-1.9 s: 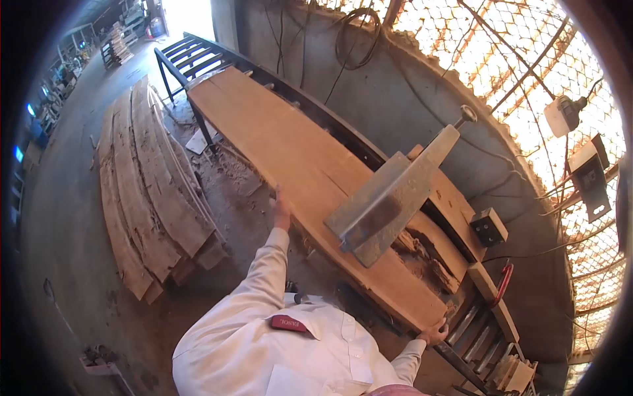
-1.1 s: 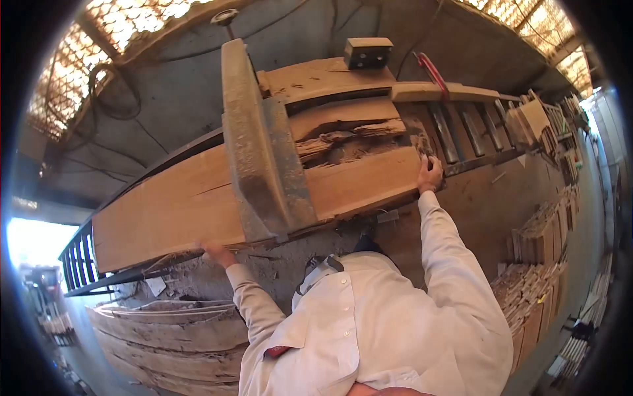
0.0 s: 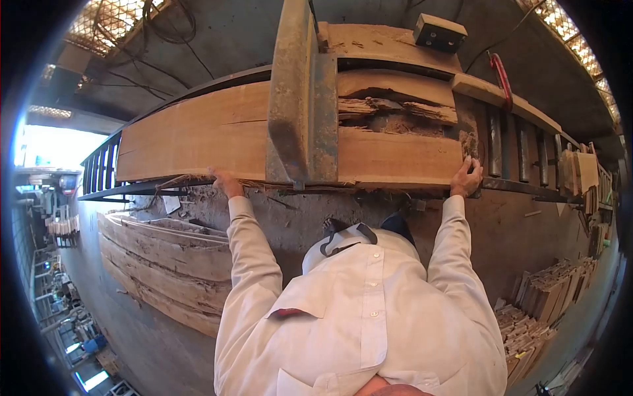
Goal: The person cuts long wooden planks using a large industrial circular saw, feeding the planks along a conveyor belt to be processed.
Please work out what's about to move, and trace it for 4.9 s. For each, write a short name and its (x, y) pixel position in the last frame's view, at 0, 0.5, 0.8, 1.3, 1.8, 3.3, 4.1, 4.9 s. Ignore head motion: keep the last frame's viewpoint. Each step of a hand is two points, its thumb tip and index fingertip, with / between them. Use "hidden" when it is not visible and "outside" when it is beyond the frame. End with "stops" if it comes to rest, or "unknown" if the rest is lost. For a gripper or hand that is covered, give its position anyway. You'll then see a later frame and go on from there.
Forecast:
long wide wooden plank: (232, 134) (237, 133) (232, 133) (237, 134) (230, 132) (212, 134) (191, 144) (189, 137)
rotten jagged wood offcut: (396, 97) (396, 97) (396, 97) (396, 97) (396, 97) (424, 135) (578, 191) hidden
short knotted wooden board: (398, 158) (398, 159) (398, 158) (397, 159) (401, 159) (383, 165) (373, 159) (377, 163)
left hand: (213, 166)/(221, 170) (211, 166)/(220, 173) (212, 166)/(221, 174) (218, 167)/(213, 167) (235, 166)/(229, 169) (229, 164)/(235, 174) (241, 161)/(231, 151) (233, 165)/(227, 168)
right hand: (469, 157)/(473, 159) (470, 158)/(474, 159) (469, 157)/(473, 159) (468, 158)/(471, 158) (467, 132)/(468, 134) (492, 160)/(482, 153) (558, 231)/(557, 225) (496, 126)/(493, 122)

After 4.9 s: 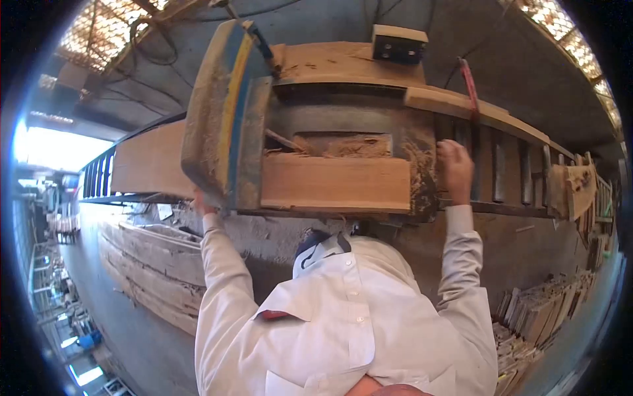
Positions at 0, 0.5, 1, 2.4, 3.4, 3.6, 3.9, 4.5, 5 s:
long wide wooden plank: (163, 160) (170, 165) (170, 178) (179, 167) (175, 194) (175, 212) (188, 243) (199, 286) (171, 334)
short knotted wooden board: (336, 183) (317, 183) (314, 192) (328, 183) (302, 248) (314, 272) (323, 302) (336, 313) (315, 368)
left hand: (199, 185)/(196, 187) (199, 186)/(200, 193) (207, 218)/(209, 222) (204, 198)/(212, 200) (196, 236)/(198, 232) (191, 248)/(192, 244) (182, 259)/(184, 255) (165, 254)/(165, 260) (115, 266)/(125, 249)
right hand: (447, 145)/(446, 140) (278, 145)/(285, 141) (326, 210)/(330, 210) (399, 176)/(412, 180) (392, 253)/(392, 252) (406, 281)/(405, 277) (407, 324)/(409, 304) (387, 352)/(400, 343) outside/(382, 380)

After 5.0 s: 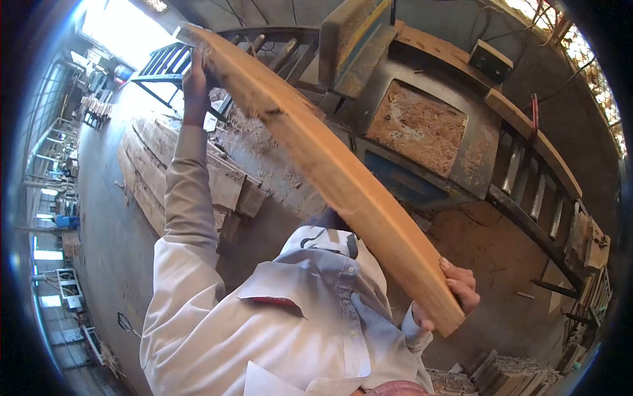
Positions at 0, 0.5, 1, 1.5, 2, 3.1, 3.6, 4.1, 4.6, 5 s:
long wide wooden plank: (242, 79) (247, 70) (248, 88) (250, 110) (286, 102) (310, 50) (301, 56) (296, 56) (286, 48) (281, 46)
short knotted wooden board: (381, 228) (382, 192) (346, 203) (349, 221) (429, 192) (430, 106) (426, 105) (429, 103) (431, 100) (431, 97)
left hand: (194, 53)/(211, 55) (246, 93)/(238, 94) (233, 123)/(246, 125) (229, 147)/(236, 148) (273, 147)/(281, 152) (288, 96)/(292, 100) (279, 98)/(285, 101) (283, 94)/(290, 99) (288, 95)/(292, 97) (282, 92)/(291, 95)
right hand: (420, 332)/(452, 280) (458, 278)/(458, 270) (405, 284)/(405, 277) (409, 284)/(402, 279) (494, 230)/(481, 235) (475, 141)/(488, 142) (474, 140)/(485, 139) (475, 138)/(485, 137) (480, 134)/(487, 134) (481, 132)/(486, 133)

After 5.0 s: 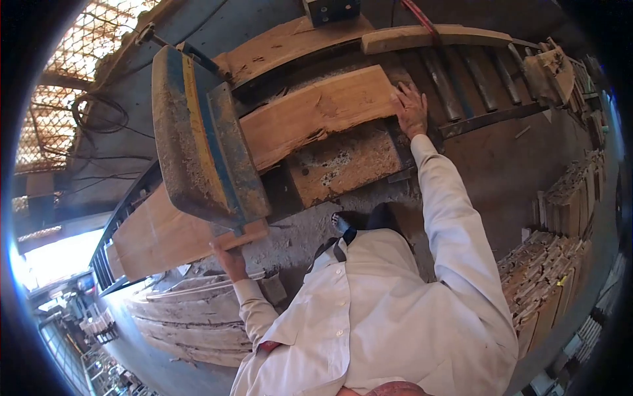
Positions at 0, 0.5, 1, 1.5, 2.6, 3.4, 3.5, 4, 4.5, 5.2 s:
long wide wooden plank: (168, 233) (170, 234) (171, 229) (176, 221) (177, 225) (169, 233) (165, 236) (166, 244) (154, 243) (158, 238)
short knotted wooden board: (318, 111) (317, 110) (317, 108) (320, 109) (318, 109) (348, 121) (364, 125) (459, 116) (487, 79) (489, 75)
right hand: (392, 97)/(395, 87) (391, 95)/(393, 85) (391, 95)/(392, 84) (390, 94)/(391, 84) (403, 114)/(398, 111) (365, 132)/(359, 131) (384, 133)/(376, 131) (495, 118)/(482, 119) (499, 80)/(507, 81) (429, 98)/(442, 86)

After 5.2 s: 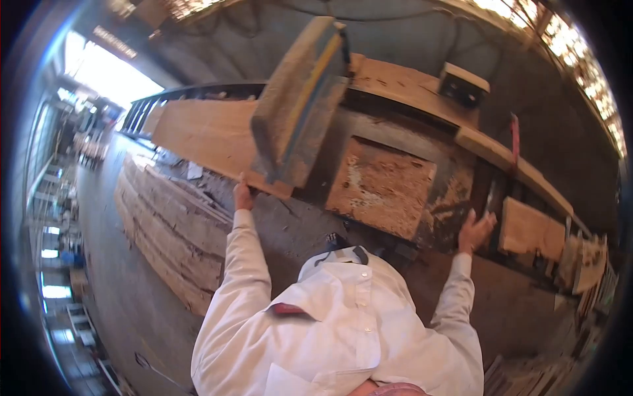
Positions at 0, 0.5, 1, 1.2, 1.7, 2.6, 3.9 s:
long wide wooden plank: (213, 134) (228, 137) (229, 143) (228, 140) (255, 140) (324, 156) (325, 152)
small thin wooden stick: (377, 122) (377, 122) (385, 117) (388, 115) (447, 223) (417, 211) (446, 223)
left hand: (241, 173)/(252, 174) (270, 191)/(275, 194) (265, 191)/(271, 196) (262, 189)/(271, 193) (323, 194)/(330, 197) (388, 222)/(388, 227) (239, 165)/(247, 165)
right hand: (473, 211)/(489, 211) (384, 130)/(388, 118) (364, 110)/(365, 108) (394, 130)/(394, 125) (448, 228)/(449, 222) (424, 230)/(423, 223) (435, 221)/(438, 227)

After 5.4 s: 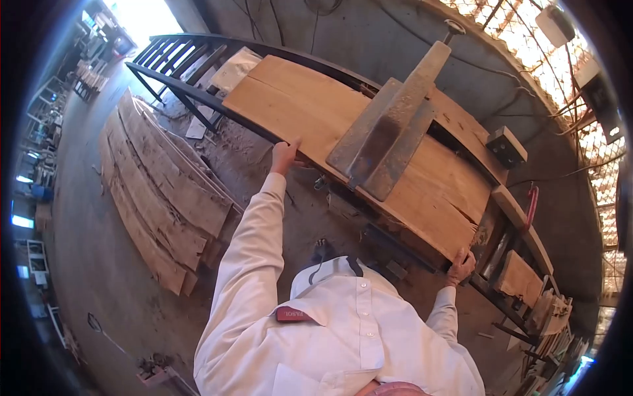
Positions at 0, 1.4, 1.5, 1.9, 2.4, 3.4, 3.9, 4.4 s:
long wide wooden plank: (341, 129) (397, 175) (403, 175) (412, 181) (414, 179) (398, 171) (407, 173) (400, 169)
small thin wooden stick: (465, 255) (455, 263) (462, 268) (478, 264) (482, 257) stops
left hand: (298, 138)/(296, 146) (292, 142)/(293, 145) (301, 146)/(303, 150) (320, 157)/(321, 161) (317, 158)/(317, 158) (297, 140)/(301, 149) stops
right hand: (462, 249)/(466, 250) (448, 270)/(449, 269) (458, 272)/(456, 272) (469, 271)/(470, 269) (474, 267)/(473, 264) stops

